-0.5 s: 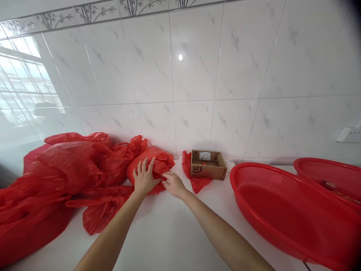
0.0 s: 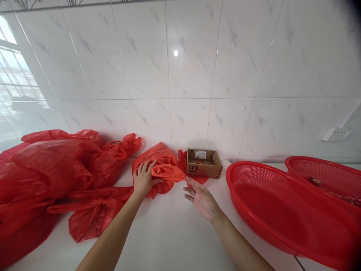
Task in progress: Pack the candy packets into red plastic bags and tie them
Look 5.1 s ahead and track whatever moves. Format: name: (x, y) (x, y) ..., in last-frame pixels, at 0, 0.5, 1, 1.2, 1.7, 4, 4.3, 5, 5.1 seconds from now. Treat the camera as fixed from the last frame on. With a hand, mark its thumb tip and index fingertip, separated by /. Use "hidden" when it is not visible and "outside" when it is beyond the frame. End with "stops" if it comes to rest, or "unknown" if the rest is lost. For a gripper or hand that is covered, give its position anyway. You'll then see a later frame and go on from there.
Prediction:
red plastic bag: (169, 173) (174, 171) (181, 180) (191, 200) (203, 225) hidden (187, 268) (199, 254) (200, 261)
red plastic basket: (328, 181) (328, 181) (328, 181) (328, 181) (328, 181) (275, 219) (310, 218) stops
left hand: (159, 176)/(154, 161) (157, 174)/(155, 166) (151, 173)/(152, 163) (152, 174)/(154, 162) (180, 200)/(185, 184) unknown
right hand: (195, 186)/(188, 178) (185, 183)/(186, 176) (201, 184)/(196, 192) (215, 200)/(209, 202) (234, 252)/(232, 256) (290, 263)/(269, 256) (263, 255)/(251, 225) (257, 253)/(235, 226) (255, 250)/(234, 225)

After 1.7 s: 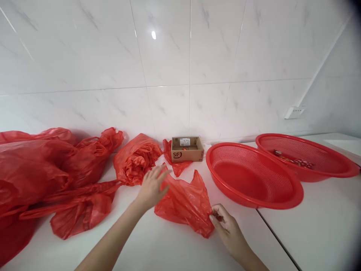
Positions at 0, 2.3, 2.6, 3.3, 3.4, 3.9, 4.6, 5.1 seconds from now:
red plastic bag: (185, 202) hidden (172, 237) (181, 224) (183, 229) (185, 224) (187, 235) (192, 227)
red plastic basket: (305, 157) (237, 185) (263, 179) stops
handful of candy packets: hidden (259, 176) (259, 176) (259, 176) (259, 176) (259, 176) (259, 176) (251, 167)
right hand: (209, 216)/(208, 220) (248, 214)/(234, 213) (229, 213)/(221, 193) (227, 213)/(211, 197) (226, 211)/(210, 196) (210, 216)/(195, 205) (227, 235)/(210, 222) unknown

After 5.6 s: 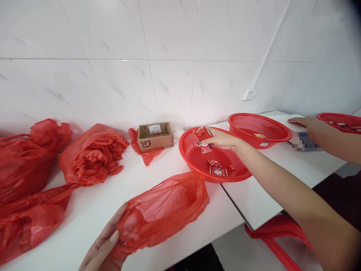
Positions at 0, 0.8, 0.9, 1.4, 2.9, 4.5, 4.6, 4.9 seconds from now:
red plastic bag: (162, 212) (165, 221) (167, 221) (161, 230) (163, 230) (165, 230) (164, 229) (159, 234)
handful of candy packets: (204, 140) (161, 196) (163, 198) (168, 221) (174, 229) stops
handful of candy packets: (217, 168) (217, 168) (217, 168) (217, 168) (160, 217) (164, 219) stops
small red candy packet: (232, 167) (232, 167) (232, 167) (232, 167) (232, 167) (191, 156) (188, 154) (149, 230)
left hand: (117, 228)/(125, 207) (128, 224)/(127, 202) (129, 226)/(126, 204) (132, 245)/(130, 216) (134, 244)/(128, 214) (131, 255)/(126, 224) (124, 249)/(122, 222) (114, 243)/(123, 229)
right hand: (202, 144)/(197, 135) (169, 193)/(160, 188) (170, 196)/(162, 189) (187, 228)/(163, 215) (170, 219)/(153, 199) (186, 145)/(191, 148) (178, 164)/(181, 162) (183, 214)/(179, 211)

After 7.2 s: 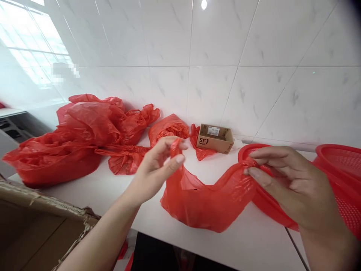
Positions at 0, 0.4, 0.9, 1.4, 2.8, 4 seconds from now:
red plastic bag: (203, 202) (202, 200) (205, 191) (205, 188) (190, 184) (192, 175)
left hand: (184, 158)/(186, 149) (214, 165)/(211, 175) (202, 148)/(204, 164) (207, 170)/(207, 175) (172, 170)/(174, 176) (177, 166)/(180, 165)
right hand: (249, 169)/(250, 158) (209, 161)/(204, 147) (217, 158)/(213, 143) (220, 164)/(215, 150) (201, 171)/(203, 173) (207, 167)/(207, 168)

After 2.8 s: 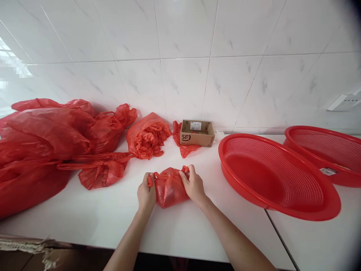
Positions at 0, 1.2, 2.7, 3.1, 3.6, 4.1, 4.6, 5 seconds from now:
red plastic bag: (171, 188) (176, 177) (172, 181) (168, 187) (165, 186) (138, 196) (98, 182) (88, 185)
left hand: (152, 176)/(155, 182) (160, 169)/(163, 167) (178, 165)/(179, 164) (162, 167)/(159, 175) (149, 164)/(148, 161) (137, 182)/(138, 183) (97, 170)/(106, 163) (154, 157)/(157, 154)
right hand: (182, 171)/(185, 173) (191, 165)/(191, 165) (184, 165)/(190, 164) (188, 164)/(190, 168) (187, 164)/(190, 169) (191, 162)/(193, 160) (190, 164)/(190, 163) (190, 164)/(189, 164)

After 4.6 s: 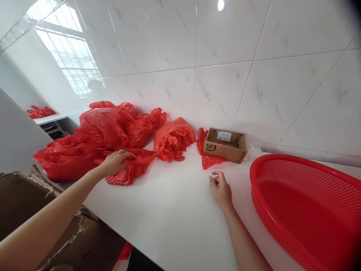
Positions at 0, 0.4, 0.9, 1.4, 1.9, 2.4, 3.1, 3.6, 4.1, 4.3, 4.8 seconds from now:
red plastic bag: (127, 170) (120, 171) stops
red plastic bag: hidden hidden hidden hidden hidden (186, 203) (245, 248) (212, 238) (206, 213) (208, 208) (200, 215)
left hand: (128, 161)/(135, 156) (175, 160)/(178, 157) (176, 140)/(174, 136) (172, 146)/(173, 140) (176, 141)/(179, 143) (177, 143)/(179, 144) (175, 183)/(173, 187) (209, 240)/(218, 222) (186, 203)/(184, 176) (169, 197)/(176, 173) (181, 207)/(193, 197)
right hand: (211, 177)/(212, 175) (211, 177)/(211, 176) (211, 177)/(210, 177) (211, 177)/(209, 178) (169, 174)/(168, 163) (202, 221)/(201, 217) (288, 213)/(295, 207) (218, 212)/(224, 206) (253, 219)/(264, 213) (303, 216)/(318, 214) (204, 213)/(202, 210)

